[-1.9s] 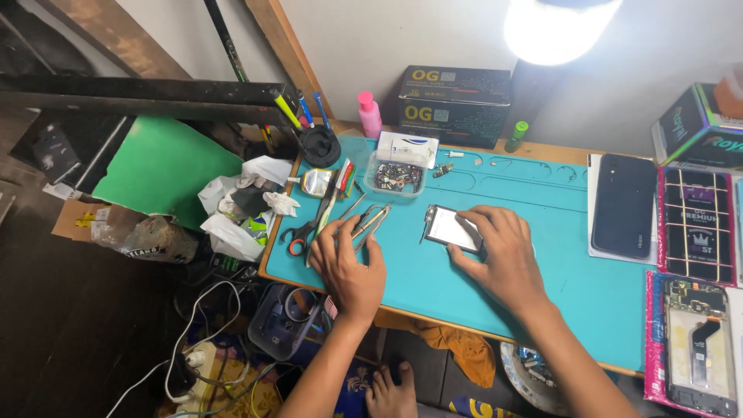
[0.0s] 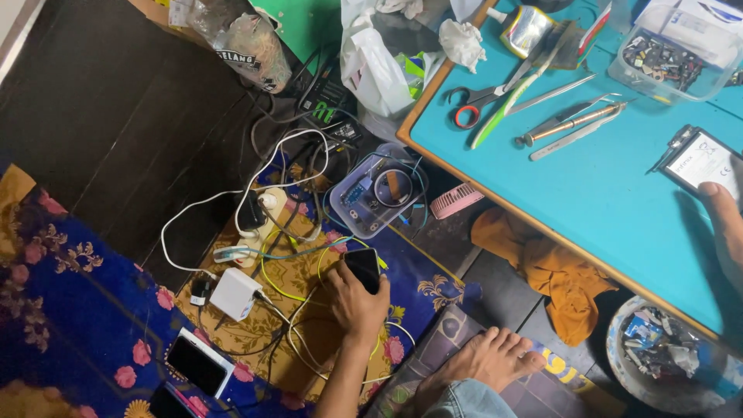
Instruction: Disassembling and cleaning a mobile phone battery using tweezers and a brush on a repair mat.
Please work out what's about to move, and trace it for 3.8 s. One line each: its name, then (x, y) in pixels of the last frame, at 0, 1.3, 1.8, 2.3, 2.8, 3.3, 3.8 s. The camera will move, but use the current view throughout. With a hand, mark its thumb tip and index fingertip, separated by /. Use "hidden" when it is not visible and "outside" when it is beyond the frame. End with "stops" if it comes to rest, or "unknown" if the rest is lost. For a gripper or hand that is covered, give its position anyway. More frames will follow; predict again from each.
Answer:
left hand: (382, 275)/(341, 259) (384, 273)/(337, 256) (380, 273)/(340, 254) (396, 269)/(371, 249) (579, 173)/(581, 150) (613, 130)/(595, 81) (620, 104)/(622, 82)
right hand: (536, 357)/(516, 354) (526, 350)/(517, 352) (533, 349)/(510, 349) (475, 337)/(492, 330) (688, 198)/outside (722, 190)/outside (724, 185)/outside

